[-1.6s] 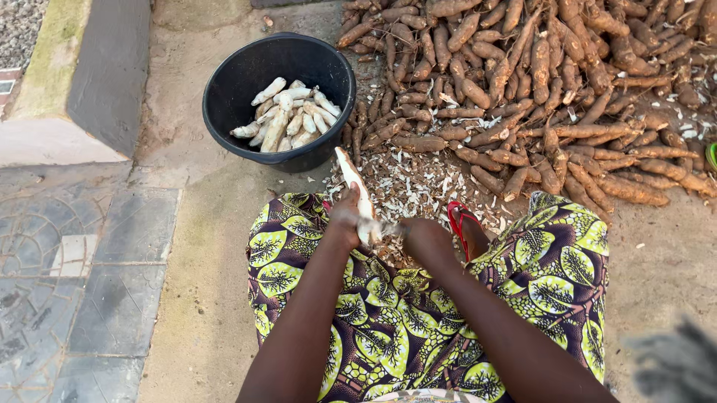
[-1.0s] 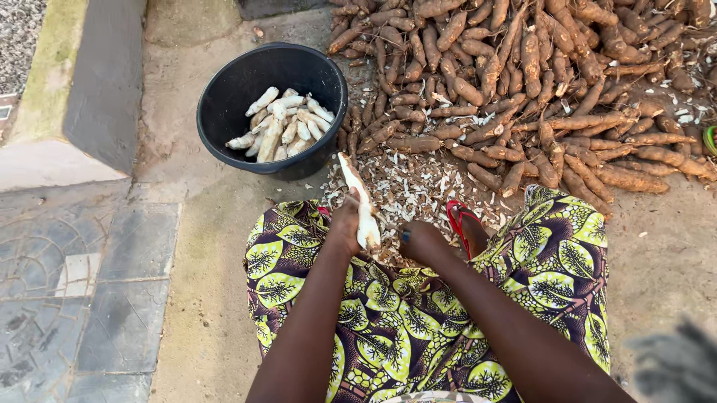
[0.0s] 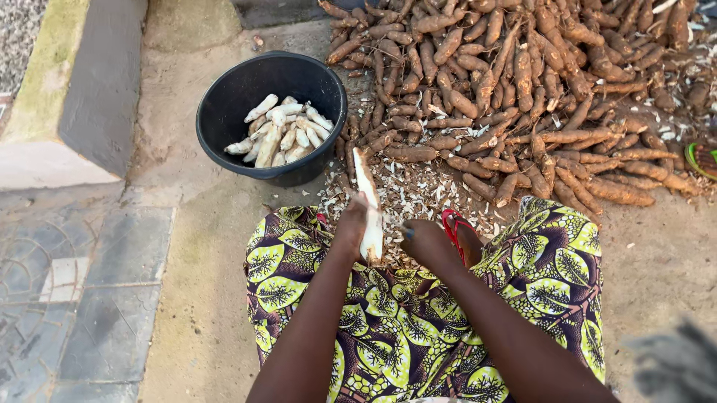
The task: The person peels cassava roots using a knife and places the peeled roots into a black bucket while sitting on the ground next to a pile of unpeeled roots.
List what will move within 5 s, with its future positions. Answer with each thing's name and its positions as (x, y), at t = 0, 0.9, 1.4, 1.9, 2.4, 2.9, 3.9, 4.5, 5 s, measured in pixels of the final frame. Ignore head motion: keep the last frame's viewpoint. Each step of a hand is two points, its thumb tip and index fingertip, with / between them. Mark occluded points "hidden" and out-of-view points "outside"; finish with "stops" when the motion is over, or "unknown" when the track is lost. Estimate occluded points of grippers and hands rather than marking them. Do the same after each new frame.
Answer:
partly peeled white cassava root: (369, 206) (380, 221) (386, 237) (386, 235) (388, 248) (388, 262) (380, 239) (373, 213) (364, 204)
knife with blue handle: (381, 215) (389, 208) (405, 207) (387, 204) (398, 208) (397, 210) (401, 197) (389, 211) (358, 240)
left hand: (360, 196)/(374, 206) (372, 207)/(386, 218) (382, 223)/(380, 216) (391, 219)/(386, 210) (404, 245)/(391, 220) (403, 261)/(399, 234) (393, 237)/(391, 226) (367, 203)/(375, 205) (359, 197)/(357, 196)
right hand: (404, 246)/(406, 237) (405, 259)/(411, 255) (416, 237)/(418, 230) (414, 234)/(415, 226) (435, 226)/(427, 216) (430, 237)/(427, 229) (419, 226)/(422, 223) (401, 239)/(406, 231) (394, 244)/(391, 240)

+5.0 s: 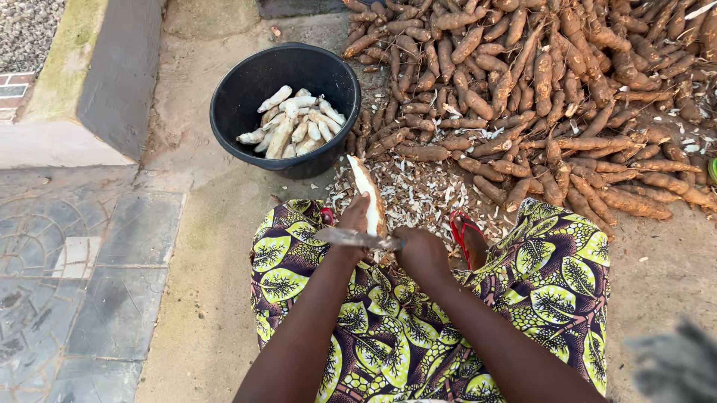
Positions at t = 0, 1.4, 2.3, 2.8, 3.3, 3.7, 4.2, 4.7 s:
partly peeled white cassava root: (371, 204) (379, 203) (392, 208) (381, 210) (383, 213) (385, 218) (386, 215) (398, 229)
knife with blue handle: (364, 240) (372, 231) (413, 204) (383, 213) (396, 206) (393, 206) (383, 218) (422, 195)
left hand: (367, 196)/(364, 195) (374, 201)/(381, 200) (386, 209)/(386, 204) (372, 213)/(383, 214) (376, 207)/(383, 208) (378, 215)/(386, 216) (380, 215)/(386, 215) (395, 223)/(396, 216)
right hand: (400, 245)/(397, 241) (409, 240)/(405, 234) (402, 250)/(409, 241) (420, 235)/(419, 230) (411, 247)/(418, 243) (423, 226)/(419, 220) (420, 235)/(415, 232) (433, 235)/(438, 231)

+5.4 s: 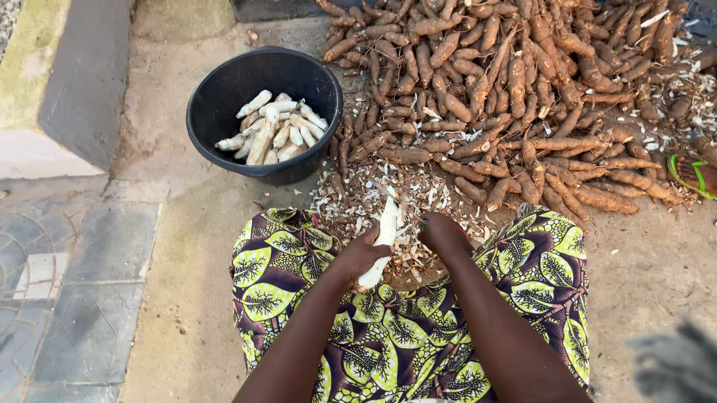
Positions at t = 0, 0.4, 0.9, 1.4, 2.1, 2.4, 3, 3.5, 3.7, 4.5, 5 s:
partly peeled white cassava root: (383, 241) (381, 245) (385, 245) (372, 226) (364, 217) (379, 228) (377, 256) (375, 243) (382, 243) (379, 251) (382, 251)
knife with blue handle: (403, 206) (400, 198) (401, 212) (415, 185) (372, 214) (376, 213) (395, 198) (393, 196) (381, 214) (401, 209) (402, 213)
left hand: (391, 251)/(380, 225) (390, 260)/(380, 229) (393, 259)/(377, 228) (371, 215)/(376, 217) (353, 211)/(363, 210) (375, 222)/(380, 221) (374, 246)/(373, 240) (375, 235)/(370, 232) (384, 238)/(377, 234) (387, 252)/(386, 237) (388, 252)/(386, 237)
right hand: (423, 237)/(419, 221) (423, 230)/(424, 223) (415, 234)/(417, 225) (414, 231)/(422, 226) (400, 243)/(398, 230) (400, 242)/(400, 233) (421, 230)/(420, 225) (418, 228)/(417, 217) (411, 240)/(408, 232) (413, 235)/(419, 224) (415, 234)/(415, 225)

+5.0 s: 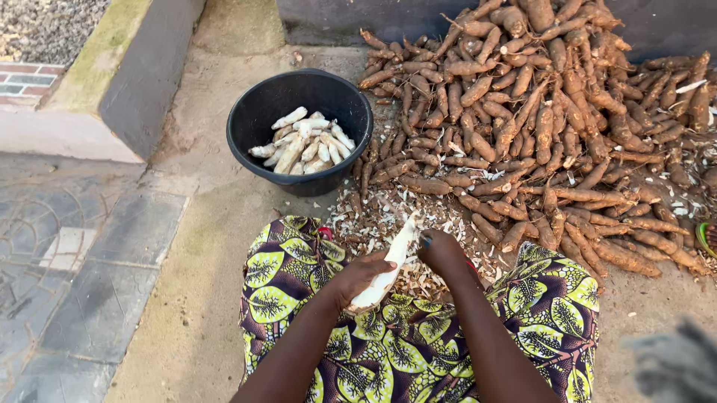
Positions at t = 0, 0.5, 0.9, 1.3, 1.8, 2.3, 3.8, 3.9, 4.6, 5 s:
partly peeled white cassava root: (388, 265) (388, 257) (390, 256) (378, 248) (384, 253) (382, 265) (363, 228) stops
knife with blue handle: (412, 232) (429, 227) (427, 222) (380, 221) (396, 216) (413, 222) (396, 219) (407, 226) (373, 218) (359, 225)
left hand: (393, 267)/(394, 253) (387, 268)/(394, 250) (387, 271)/(394, 246) (377, 246)/(383, 246) (382, 252)/(392, 251) (382, 264)/(391, 252) (357, 215)/(369, 219) (355, 210)/(368, 216) (363, 211)/(368, 201) (357, 209)/(365, 208)
right hand: (422, 254)/(424, 245) (426, 259)/(436, 253) (429, 253)/(435, 248) (395, 256)/(401, 248) (411, 251)/(416, 242) (428, 253)/(430, 246) (405, 252)/(412, 243) (393, 252)/(407, 241) (356, 268)/(383, 253) (354, 261)/(367, 272)

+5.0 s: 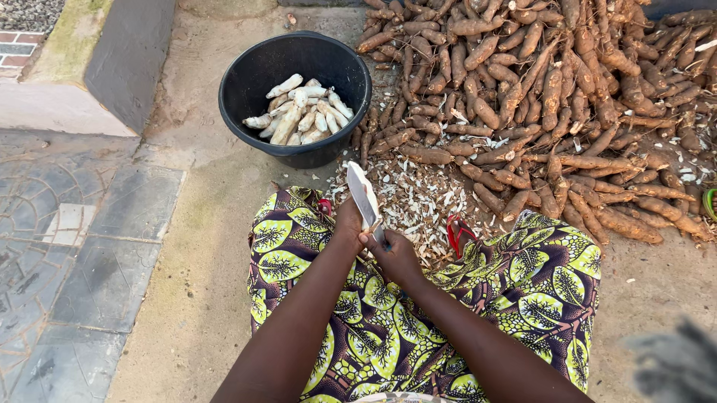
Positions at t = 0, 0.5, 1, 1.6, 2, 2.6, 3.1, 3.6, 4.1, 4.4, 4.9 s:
partly peeled white cassava root: (369, 201) (362, 199) (373, 210) (382, 202) (363, 196) (377, 182) (385, 189) (389, 196) (385, 192) (374, 193) (379, 199)
knife with blue handle: (365, 204) (375, 201) (382, 192) (371, 207) (376, 207) (382, 200) (372, 206) (374, 213) (362, 221) (378, 202) (373, 202)
left hand: (362, 187)/(370, 186) (366, 198)/(361, 183) (364, 189)/(376, 188) (371, 189)/(387, 194) (359, 189)/(364, 185) (374, 188)/(374, 175) (382, 188)/(381, 177) (381, 197)/(384, 186) (381, 195)/(383, 180) (365, 186)/(375, 184) (369, 187)/(377, 189)
right hand: (361, 240)/(376, 250) (369, 236)/(387, 247) (372, 249)/(398, 230) (368, 245)/(391, 250) (387, 235)/(393, 259) (383, 247)/(398, 224) (373, 259)/(397, 222) (373, 259)/(390, 231) (372, 247)/(377, 248) (383, 251)/(398, 236) (372, 244)/(392, 242)

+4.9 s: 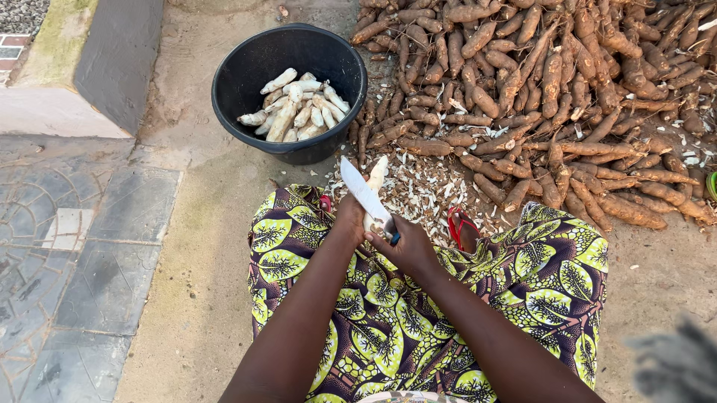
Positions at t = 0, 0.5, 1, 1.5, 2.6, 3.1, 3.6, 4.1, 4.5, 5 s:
partly peeled white cassava root: (374, 193) (367, 202) (371, 196) (391, 191) (368, 183) (396, 186) (406, 194) (402, 198) (390, 187) (407, 183)
knife with blue handle: (367, 196) (376, 190) (363, 207) (387, 182) (399, 179) (408, 158) (447, 139) (419, 160) (410, 189) (432, 169)
left hand: (364, 181)/(372, 182) (363, 186)/(371, 184) (368, 180)/(371, 181) (382, 185)/(392, 182) (357, 172)/(371, 173) (396, 193)/(396, 169) (408, 205)/(408, 186) (408, 212)/(405, 185) (404, 220)/(385, 190) (406, 201)/(403, 187)
right hand: (367, 239)/(388, 236) (373, 243)/(394, 233) (371, 240)/(379, 248) (378, 229)/(394, 212) (410, 212)/(405, 233) (425, 183)/(420, 195) (457, 166)/(443, 189) (432, 188)/(433, 215) (404, 204)/(401, 212) (421, 192)/(418, 184)

